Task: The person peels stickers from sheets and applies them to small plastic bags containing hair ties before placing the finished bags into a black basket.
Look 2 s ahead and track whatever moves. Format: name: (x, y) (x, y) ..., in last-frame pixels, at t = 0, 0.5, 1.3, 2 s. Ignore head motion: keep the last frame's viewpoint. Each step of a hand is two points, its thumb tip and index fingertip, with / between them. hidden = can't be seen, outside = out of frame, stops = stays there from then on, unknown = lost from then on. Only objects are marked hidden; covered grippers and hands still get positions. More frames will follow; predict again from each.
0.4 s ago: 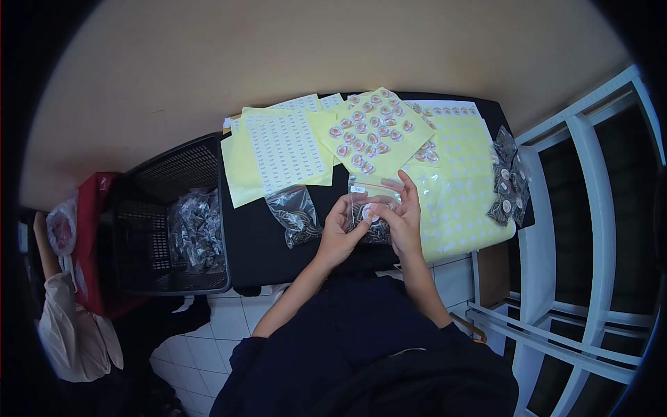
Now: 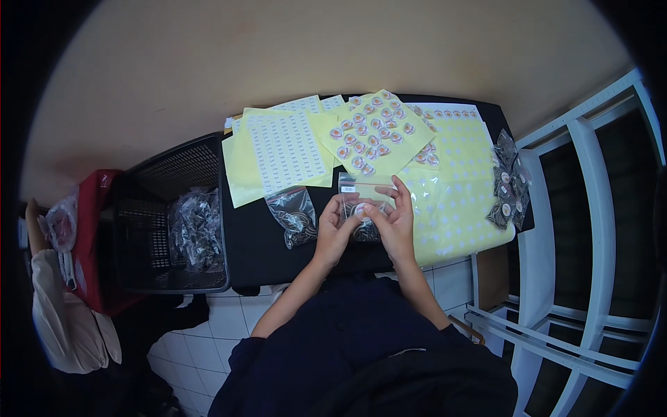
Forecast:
clear zip bag of dark contents with round sticker: (366, 208) (368, 205) (412, 219) (486, 178)
left hand: (361, 213)/(358, 196) (362, 196)/(365, 192) (413, 222)/(408, 201) (409, 214)/(394, 177)
right hand: (367, 208)/(392, 177) (371, 217)/(398, 177) (420, 211)/(421, 206) (490, 178)/(499, 172)

